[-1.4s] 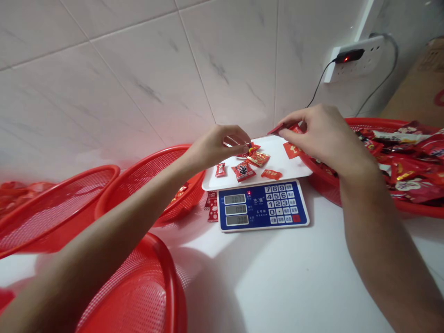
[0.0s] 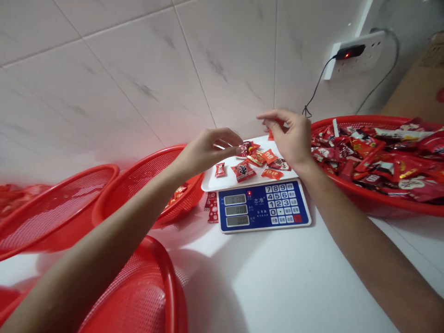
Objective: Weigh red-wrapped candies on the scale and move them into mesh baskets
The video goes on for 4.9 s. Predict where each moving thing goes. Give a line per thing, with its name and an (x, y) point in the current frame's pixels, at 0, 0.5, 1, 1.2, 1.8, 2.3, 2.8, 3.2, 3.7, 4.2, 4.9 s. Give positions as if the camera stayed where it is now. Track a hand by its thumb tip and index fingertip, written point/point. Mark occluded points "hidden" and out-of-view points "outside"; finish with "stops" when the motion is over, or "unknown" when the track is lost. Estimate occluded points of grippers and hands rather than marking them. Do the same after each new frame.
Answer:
flat orange-red candy packet: (272, 135) (269, 142) (268, 159) (268, 159) (268, 159) (268, 159) (268, 159) (268, 159) (268, 159) (268, 159) hidden
dark red candy packet: hidden hidden hidden hidden hidden hidden (293, 136) (246, 150) (246, 150) (246, 150) hidden
left hand: (244, 150)/(243, 149) (242, 152)/(241, 151) (239, 152)/(238, 150) (237, 152)/(237, 150) (236, 152)/(235, 148) (224, 160)/(224, 159) (222, 174)/(225, 171) (220, 175)/(226, 172) (213, 163)/(224, 159) (211, 159)/(221, 156) (271, 182)/(263, 136)
right hand: (266, 120)/(254, 118) (261, 128)/(249, 127) (257, 120)/(255, 98) (260, 115)/(257, 92) (259, 125)/(253, 107) (340, 171)/(347, 174) (303, 141)/(299, 138) (274, 123)/(270, 110) (285, 124)/(284, 106) (281, 129)/(277, 112) (241, 144)/(236, 146)

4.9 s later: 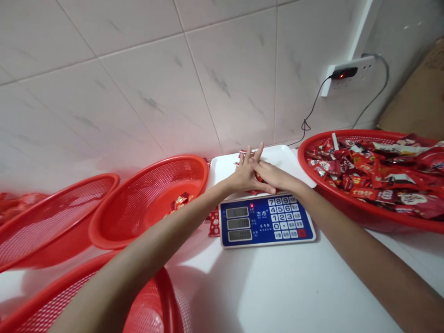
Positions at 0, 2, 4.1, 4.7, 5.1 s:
bunch of red and orange wrapped candies: (255, 172) (133, 331) outside stops
bunch of red and gold wrapped candies: hidden hidden (324, 112) (244, 173) (244, 173)
left hand: (274, 194)/(265, 148) outside/(154, 292) (216, 253)/(222, 257) (210, 256)/(216, 262) (211, 260)/(215, 265)
right hand: (245, 156)/(239, 158) (238, 180)/(239, 177) (302, 130)/(308, 117) (245, 158)/(242, 147) (278, 156)/(272, 146)

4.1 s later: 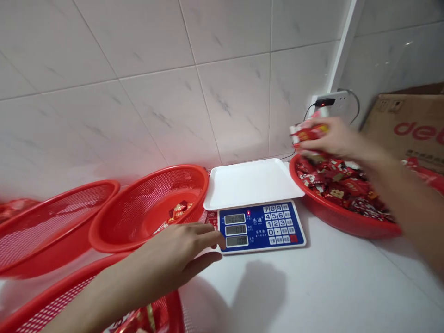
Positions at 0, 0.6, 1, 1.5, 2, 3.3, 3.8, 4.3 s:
bunch of red and gold wrapped candies: (308, 134) (242, 182) (242, 182) (242, 182) (242, 182) (245, 178) (250, 181) (248, 183)
left hand: (218, 252)/(222, 257) (213, 256)/(217, 262) (213, 259)/(216, 265) (213, 262)/(218, 267) (211, 261)/(217, 266) (257, 191)/(240, 161) (265, 191)/(250, 166) unknown
right hand: (292, 147)/(297, 137) (244, 169)/(241, 160) (272, 168)/(268, 159) (272, 169)/(269, 161) (265, 173)/(262, 163) (241, 158)/(241, 160) (240, 154)/(244, 164) (238, 173)/(252, 170)

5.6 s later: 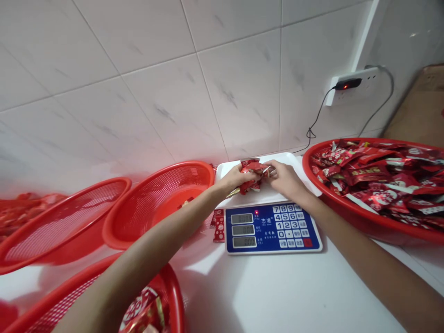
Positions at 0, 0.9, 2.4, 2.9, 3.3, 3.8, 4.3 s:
bunch of red and gold wrapped candies: (253, 175) (260, 172) hidden (162, 202) stops
bunch of dark red wrapped candies: hidden hidden (368, 174) (371, 160) (374, 145) (249, 167) (255, 178)
left hand: (259, 177)/(259, 171) (274, 175)/(271, 170) unknown
right hand: (265, 178)/(258, 169) (271, 164)/(265, 150) unknown

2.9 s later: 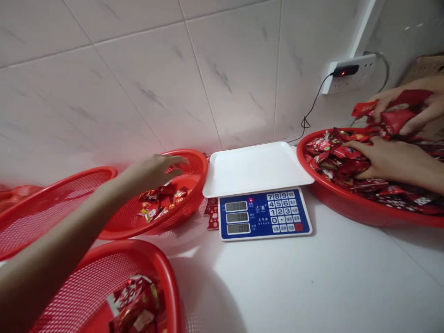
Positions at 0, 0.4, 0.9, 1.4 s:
bunch of dark red wrapped candies: (359, 150) (364, 135) (243, 156) (249, 167)
left hand: (178, 170)/(185, 168) (218, 176)/(221, 175) (225, 172)/(231, 170) (221, 175)/(227, 177)

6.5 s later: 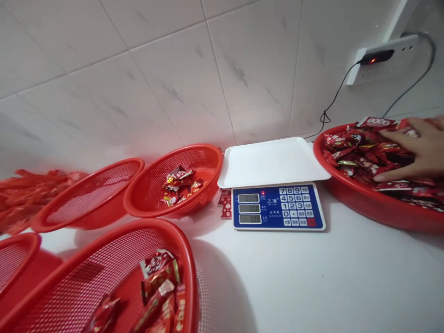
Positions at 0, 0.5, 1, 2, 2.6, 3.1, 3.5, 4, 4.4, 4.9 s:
bunch of red-wrapped candies: hidden (382, 152) (356, 120) (265, 159) stops
handful of red, white and gold candies: hidden hidden hidden hidden hidden hidden (376, 145) (271, 132) (280, 147) (297, 130)

